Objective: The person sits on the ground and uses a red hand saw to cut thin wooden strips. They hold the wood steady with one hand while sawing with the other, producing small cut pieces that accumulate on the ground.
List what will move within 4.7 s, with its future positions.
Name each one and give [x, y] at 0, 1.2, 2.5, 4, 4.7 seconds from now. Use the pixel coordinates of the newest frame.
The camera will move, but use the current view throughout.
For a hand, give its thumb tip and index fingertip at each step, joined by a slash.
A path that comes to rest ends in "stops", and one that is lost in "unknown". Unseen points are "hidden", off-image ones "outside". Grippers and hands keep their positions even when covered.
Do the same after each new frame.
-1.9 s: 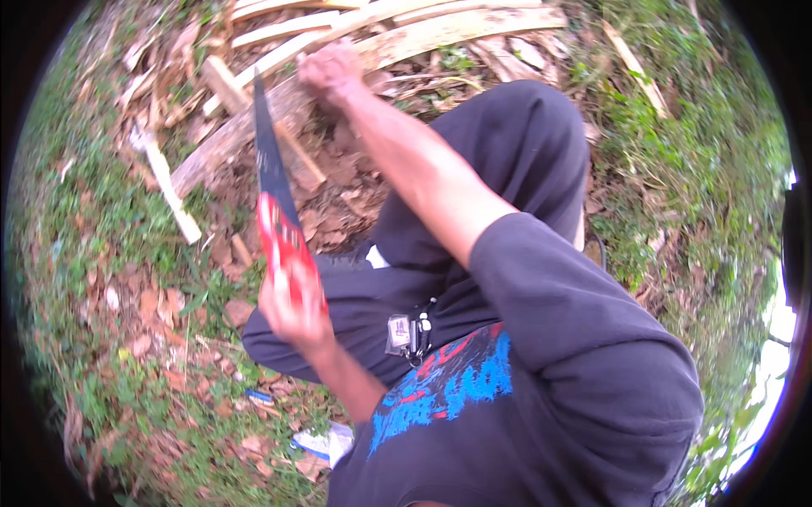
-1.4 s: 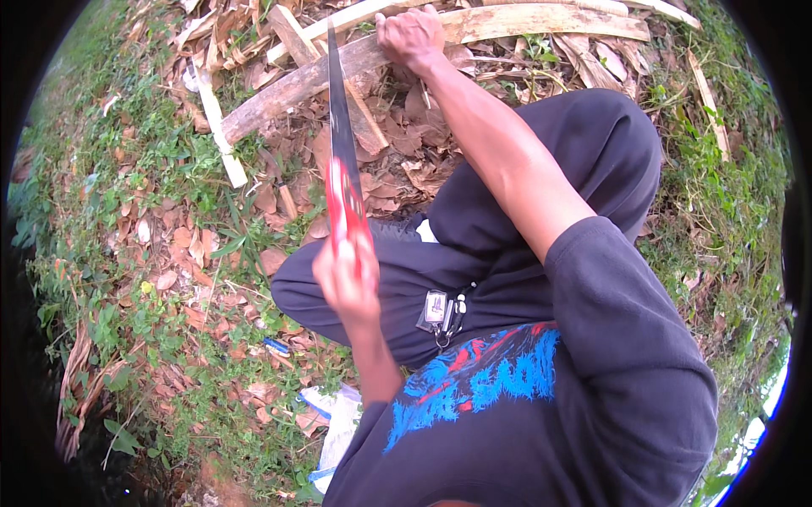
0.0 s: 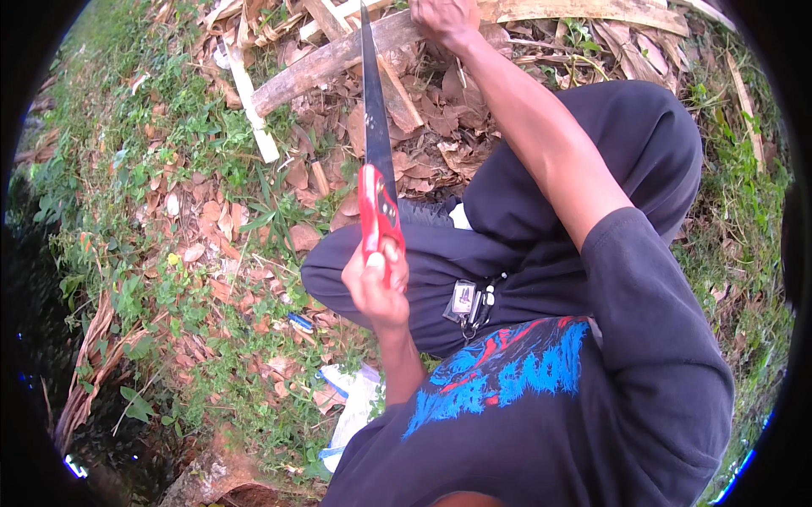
red-handled hand saw: [378, 167] [378, 143] [384, 143] [274, 189] [275, 186]
left hand: [371, 252]/[394, 252] [376, 219]/[402, 205] [402, 211]/[415, 214] [285, 235]/[294, 233] [286, 233]/[295, 232]
right hand: [417, 10]/[424, 15] [414, 9]/[425, 17] outside/[436, 5] outside outside

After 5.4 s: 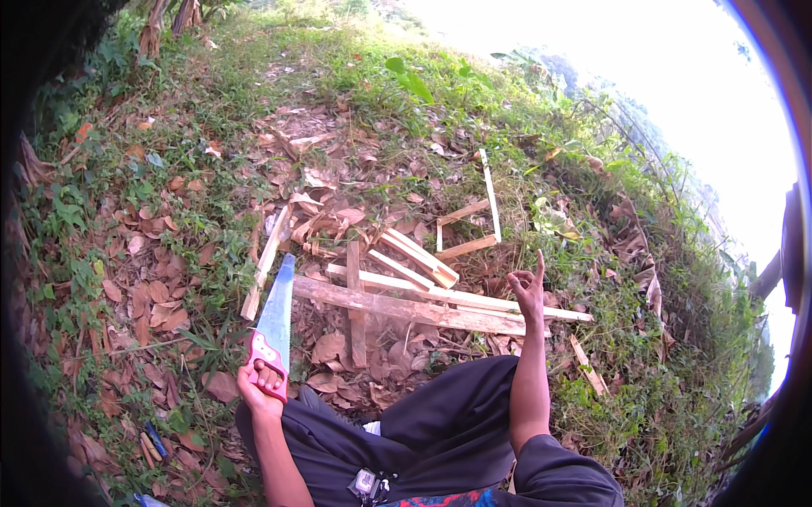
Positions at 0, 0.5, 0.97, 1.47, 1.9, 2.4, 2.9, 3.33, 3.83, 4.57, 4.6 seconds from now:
right hand: [510, 275]/[543, 252] [512, 274]/[540, 255] [513, 275]/[536, 257] [513, 275]/[532, 258] [513, 275]/[530, 259] [510, 278]/[510, 276] [509, 280]/[508, 277] stops

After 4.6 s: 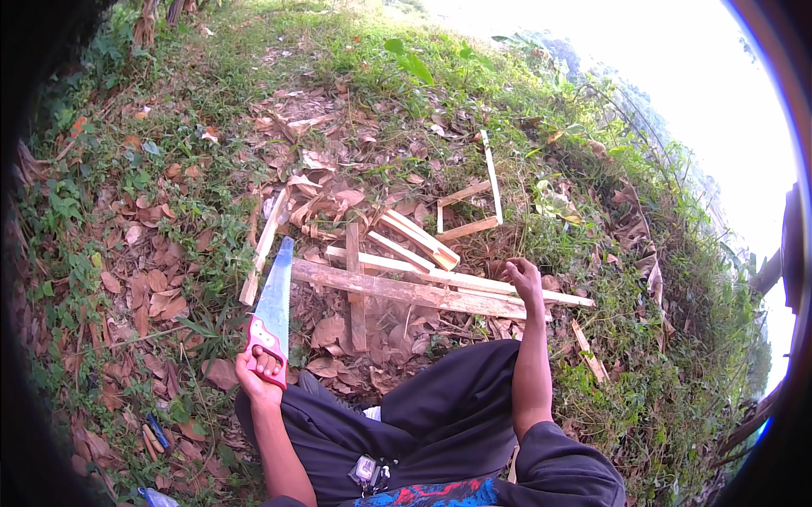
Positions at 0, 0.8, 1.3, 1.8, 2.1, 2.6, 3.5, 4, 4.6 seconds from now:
red-handled hand saw: [272, 314] [271, 314] [273, 319] [347, 313] [355, 316] [361, 318] [361, 324] [358, 330] [368, 304]
left hand: [247, 350]/[256, 353] [247, 349]/[256, 353] [247, 350]/[260, 359] [325, 362]/[335, 368] [337, 357]/[345, 364] [344, 359]/[351, 365] [349, 368]/[353, 374] [347, 380]/[353, 382] [355, 348]/[355, 354]
right hand: [510, 263]/[507, 264] [508, 263]/[507, 262] [500, 266]/[499, 265] [397, 276]/[406, 288] [399, 280]/[406, 291] [397, 283]/[401, 287] stops

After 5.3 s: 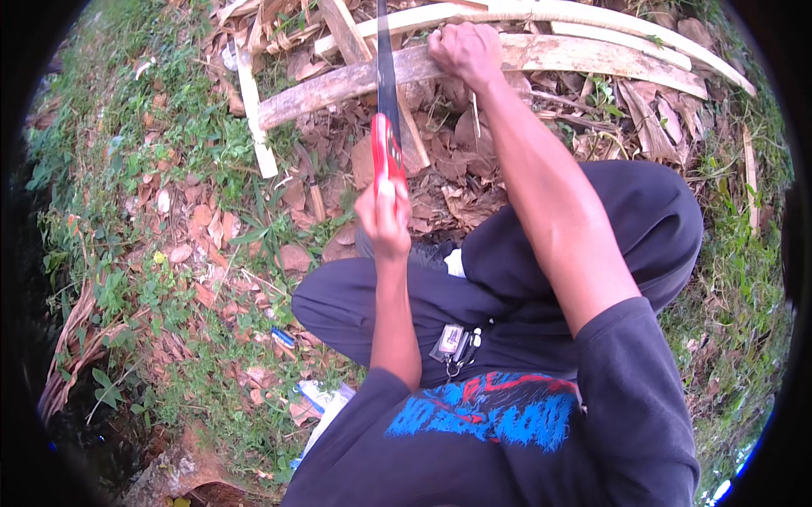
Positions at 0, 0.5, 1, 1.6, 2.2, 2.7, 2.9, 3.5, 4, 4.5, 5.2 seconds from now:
red-handled hand saw: [387, 114] [400, 180] [371, 155] [383, 224] [367, 232] [379, 229] [385, 175] [388, 202] [386, 146] [399, 209] [281, 338]
left hand: [385, 201]/[403, 209] [396, 261]/[415, 269] [378, 241]/[372, 227] [387, 302]/[385, 305] [355, 316]/[364, 315] [371, 310]/[379, 316] [386, 255]/[391, 257] [395, 279]/[393, 254] [401, 218]/[400, 219] [412, 279]/[413, 284] [304, 401]/[320, 408]
right hand: [438, 33]/[452, 52] [444, 33]/[456, 47] [438, 25]/[450, 13] [419, 34]/[438, 47] [428, 36]/[439, 47] [429, 28]/[444, 52] [425, 34]/[442, 56] [426, 32]/[442, 54] [423, 36]/[441, 52] [432, 49]/[446, 58] [439, 58]/[420, 39]

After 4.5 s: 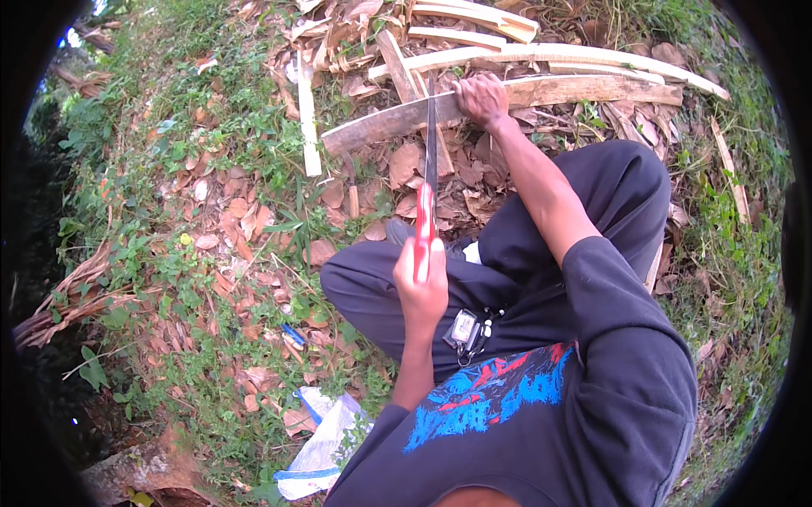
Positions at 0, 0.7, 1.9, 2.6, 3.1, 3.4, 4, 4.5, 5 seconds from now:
red-handled hand saw: [429, 184] [315, 280] [403, 152] [417, 134] [421, 159] [426, 175] [423, 189] [414, 133] [402, 258]
long curved wooden slat with bark on one side: [487, 98] [484, 88] [488, 85] [483, 85] [485, 84] [485, 84] [486, 83] [482, 85] [491, 77]
left hand: [436, 242]/[436, 250] [322, 353]/[336, 365] [387, 224]/[402, 226] [408, 195]/[422, 202] [410, 212]/[422, 218] [419, 244]/[437, 235] [411, 262]/[429, 240] [409, 197]/[419, 205] [383, 342]/[394, 339]
right hand: [455, 83]/[465, 92] [460, 91]/[446, 75] [456, 68]/[463, 73] [456, 68]/[462, 77] [457, 65]/[468, 82] [455, 63]/[469, 83] [451, 61]/[468, 84] [447, 63]/[465, 84] [449, 62]/[471, 74]

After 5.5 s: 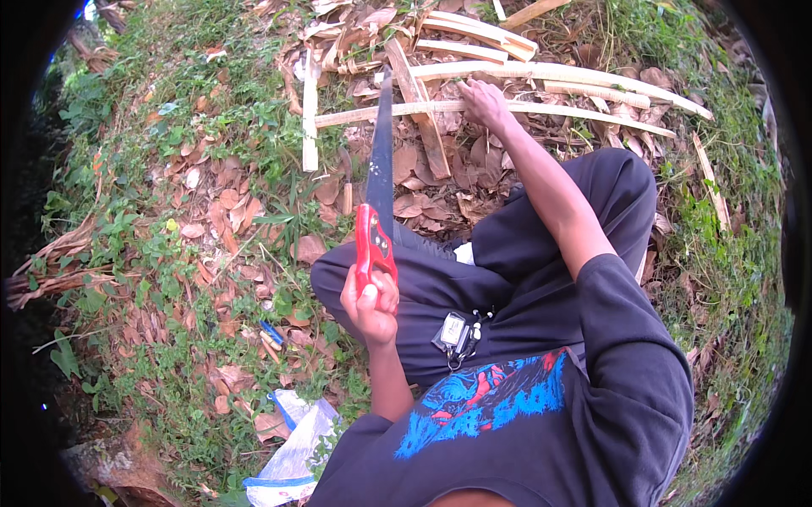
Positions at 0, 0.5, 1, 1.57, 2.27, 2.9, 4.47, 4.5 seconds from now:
red-handled hand saw: [377, 205] [414, 179] [418, 176] [422, 175] [421, 161] [421, 145] [427, 158] [431, 153]
left hand: [368, 286]/[378, 283] [401, 248]/[407, 254] [406, 251]/[411, 258] [409, 244]/[414, 258] [415, 227]/[425, 236] [420, 203]/[426, 213] [439, 214]/[439, 220] [444, 205]/[444, 212]
right hand: [475, 107]/[461, 87] [469, 110]/[468, 106] [464, 107]/[471, 98] [466, 104]/[471, 102] [468, 98]/[473, 96] [462, 105]/[468, 100] [471, 108]/[482, 96] [473, 107]/[483, 95]

